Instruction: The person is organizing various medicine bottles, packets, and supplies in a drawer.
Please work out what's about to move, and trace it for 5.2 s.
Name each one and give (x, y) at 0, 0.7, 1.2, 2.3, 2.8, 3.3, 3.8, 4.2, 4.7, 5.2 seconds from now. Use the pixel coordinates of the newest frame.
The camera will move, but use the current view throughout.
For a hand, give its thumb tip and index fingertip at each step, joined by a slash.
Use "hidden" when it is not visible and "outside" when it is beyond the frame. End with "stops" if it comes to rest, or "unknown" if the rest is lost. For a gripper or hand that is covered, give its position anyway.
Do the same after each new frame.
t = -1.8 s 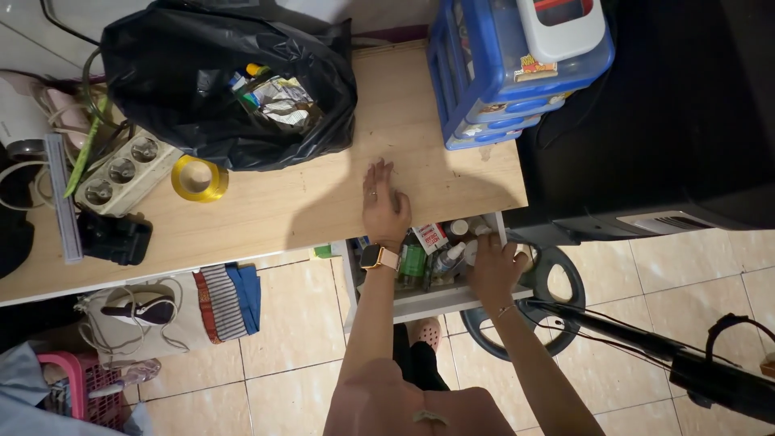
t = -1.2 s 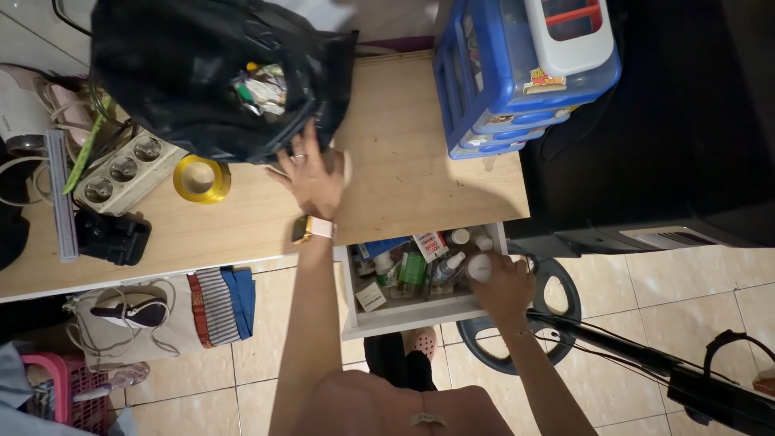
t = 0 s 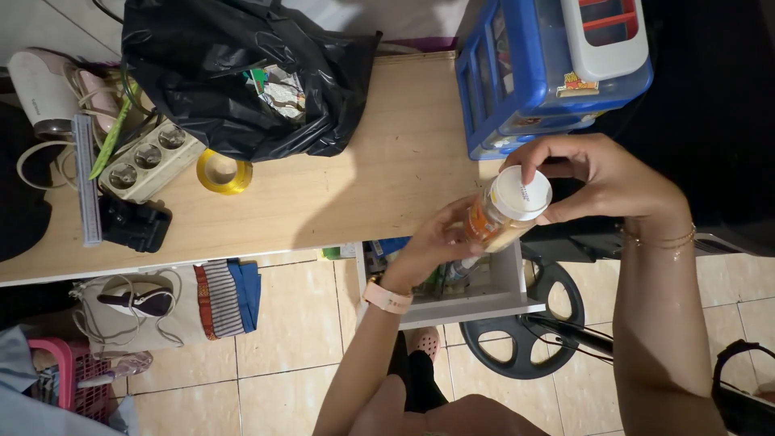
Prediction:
orange vitamin jar with white lid: (506, 208) (451, 112) (436, 76) (444, 78) stops
dark syrup bottle with orange and white label: (488, 234) (488, 234) (488, 234) (488, 234) (471, 236) (488, 236) (508, 231) (500, 197) (487, 183) (474, 171)
left hand: (478, 246)/(481, 200) (435, 184)/(388, 141) (420, 194)/(398, 154) (420, 203)/(401, 169) (423, 202)/(406, 169) (423, 201)/(407, 168) (452, 231)/(449, 200) (455, 226)/(489, 214) (432, 201)/(474, 196) (492, 222)/(435, 195)
right hand: (536, 222)/(523, 183) (462, 128)/(445, 66) (439, 77)/(423, 37) (501, 182)/(496, 164) (458, 236)/(472, 227) (480, 241)/(496, 232) (546, 238)/(543, 204) (523, 153)/(529, 148) (488, 119)/(543, 139) (479, 117)/(471, 106)

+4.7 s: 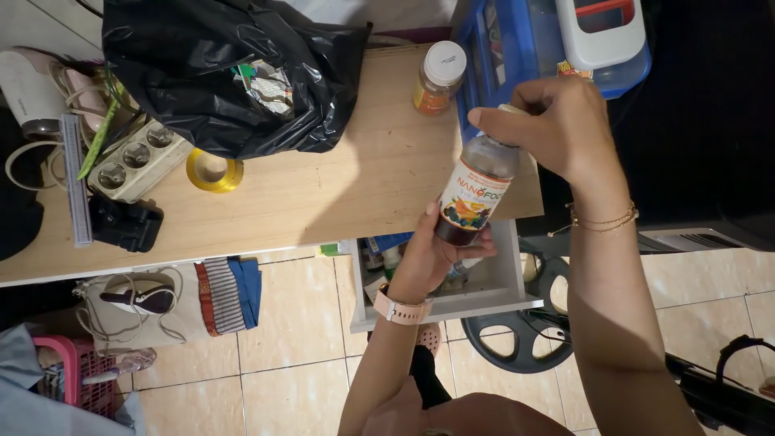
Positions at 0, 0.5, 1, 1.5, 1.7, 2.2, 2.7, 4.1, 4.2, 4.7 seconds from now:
dark syrup bottle with orange and white label: (478, 184) (462, 174) (439, 167) (388, 120) (389, 115) (389, 105) stops
small clear spray bottle: (456, 262) (456, 262) (456, 262) (456, 262) (455, 259) (455, 260) (461, 231) (425, 110) stops
left hand: (428, 200)/(471, 194) (489, 221)/(431, 193) (459, 211)/(426, 169) (403, 143)/(372, 110) (404, 136)/(371, 105) (404, 186)/(371, 153) (465, 271)/(454, 228) (404, 251)/(404, 238) (402, 267)/(402, 253) (406, 278)/(415, 247)
right hand: (483, 116)/(540, 136) (472, 114)/(465, 102) (444, 148)/(426, 105) (483, 252)/(480, 248) (482, 258)/(479, 245) (470, 261)/(472, 251) (511, 195)/(514, 203) (469, 181)/(467, 172) (458, 247)/(455, 242) (451, 252)/(458, 249)

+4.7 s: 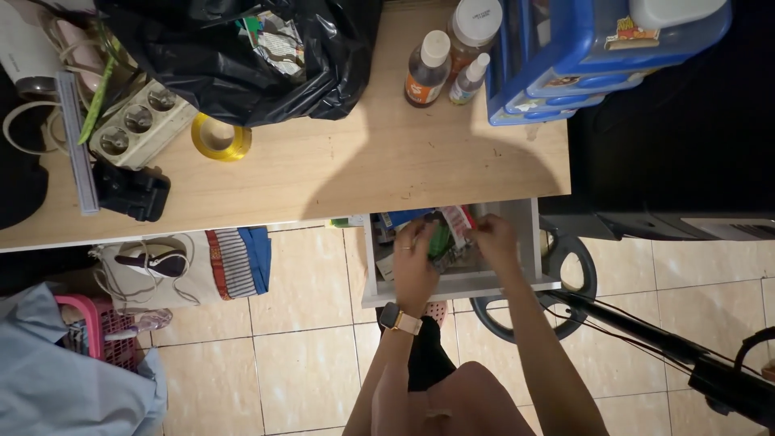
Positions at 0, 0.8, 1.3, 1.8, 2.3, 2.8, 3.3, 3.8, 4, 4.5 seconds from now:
red and white sachet: (458, 223) (371, 123) (380, 67) (380, 105) stops
blue and white cough medicine box: (406, 218) (406, 218) (395, 210) (412, 233) (447, 220) (454, 219) (449, 193) (506, 190) (527, 251) hidden
left hand: (423, 255)/(434, 224) (368, 126)/(362, 115) (383, 92)/(349, 61) (413, 248)/(405, 204) (442, 238)/(428, 196) (450, 240)/(435, 192) (418, 203)/(443, 184) (432, 182)/(492, 149) (413, 216)/(504, 160) outside/(357, 212)
right hand: (468, 228)/(475, 225) (465, 214)/(455, 215) (414, 214)/(414, 184) (421, 249)/(420, 210) (474, 186)/(458, 172) (482, 179)/(466, 168) (511, 168)/(489, 120) (524, 270)/(580, 170) (505, 330)/(621, 218) unknown

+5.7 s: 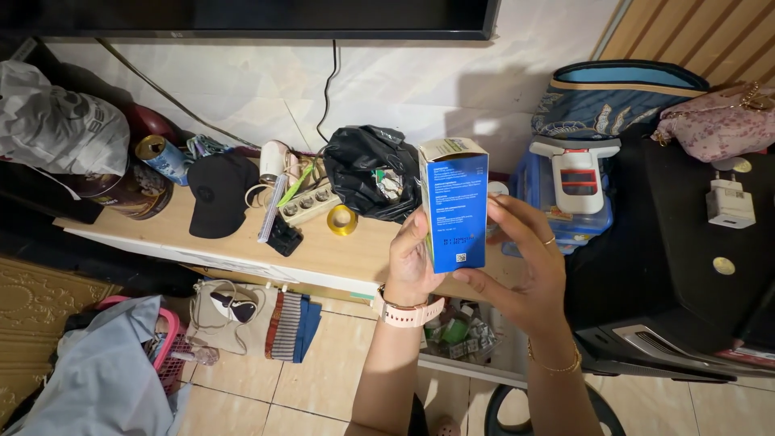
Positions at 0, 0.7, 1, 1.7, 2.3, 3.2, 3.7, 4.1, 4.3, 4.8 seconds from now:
blue and white cough medicine box: (455, 206) (491, 254) (488, 272) (450, 242) (381, 191) (372, 209) stops
black plastic trash bag: (372, 172) (372, 172) (372, 172) (372, 172) (372, 172) (384, 186) (388, 180) (385, 201) stops
clear bag of foil pill strips: (480, 339) (480, 339) (480, 339) (480, 339) (480, 339) (480, 339) (480, 339) (480, 339) (488, 366) (495, 364)
left hand: (415, 215)/(458, 194) (481, 283)/(470, 234) (474, 296)/(472, 254) (444, 272)/(433, 236) (396, 213)/(379, 195) (356, 193)/(347, 192) (344, 199)/(340, 195) (362, 230)/(340, 217) (370, 280)/(355, 267) (437, 355)/(430, 333)
right hand: (457, 272)/(491, 206) (492, 279)/(510, 242) (492, 293)/(511, 247) (486, 283)/(489, 244) (537, 349)/(535, 341) (411, 189)/(426, 185) (445, 160)/(449, 157) (486, 274)/(487, 267) (499, 375)/(507, 367) (513, 369)/(516, 369)

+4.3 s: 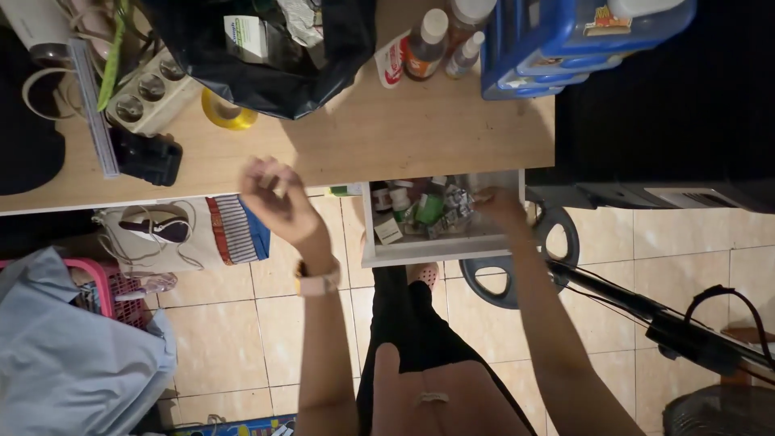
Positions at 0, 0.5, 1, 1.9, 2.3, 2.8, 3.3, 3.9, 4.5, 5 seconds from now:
clear bag of foil pill strips: (459, 202) (470, 205) (578, 189) (519, 124) (526, 133) stops
white Doodle oil bottle: hidden hidden hidden (470, 186) (470, 186) (470, 183) (488, 214) (608, 215) (689, 261) outside
left hand: (290, 173)/(257, 162) (408, 225)/(393, 203) (523, 226)/(516, 186) (354, 231)/(345, 211) (362, 229)/(356, 210) (376, 232)/(373, 212) (456, 233)/(445, 197) (529, 242)/(563, 221) (580, 246)/(564, 252) (683, 316)/(622, 246)
right hand: (470, 206)/(477, 194) (489, 203)/(492, 201) (595, 212)/(621, 188) (529, 135)/(540, 129) (479, 199)/(483, 190) (463, 193)/(482, 190) (525, 218)/(525, 195) (657, 109)/(646, 71) outside outside

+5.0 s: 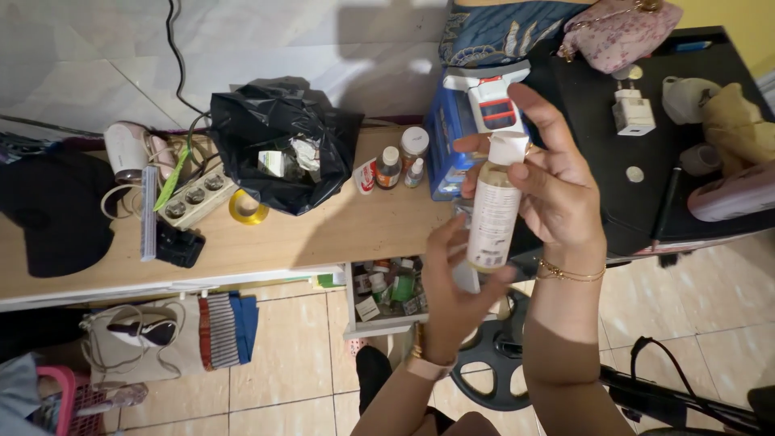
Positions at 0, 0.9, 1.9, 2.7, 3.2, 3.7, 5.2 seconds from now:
white Doodle oil bottle: (496, 203) (531, 192) (421, 190) (424, 183) stops
bottle with green label and white cap: (403, 286) (403, 286) (403, 286) (408, 291) (407, 273) (407, 224) (736, 208)
left hand: (503, 259)/(458, 219) (513, 244)/(504, 202) (345, 264)/(332, 244) (421, 298)/(394, 284) (405, 282)/(403, 273) (388, 242)/(416, 217) (654, 290)/(677, 203)
right hand: (520, 165)/(516, 95) (568, 161)/(581, 69) (423, 187)/(428, 170) (448, 233)/(456, 205) (463, 259)/(459, 250) (440, 239)/(435, 214) (752, 275)/(708, 182)

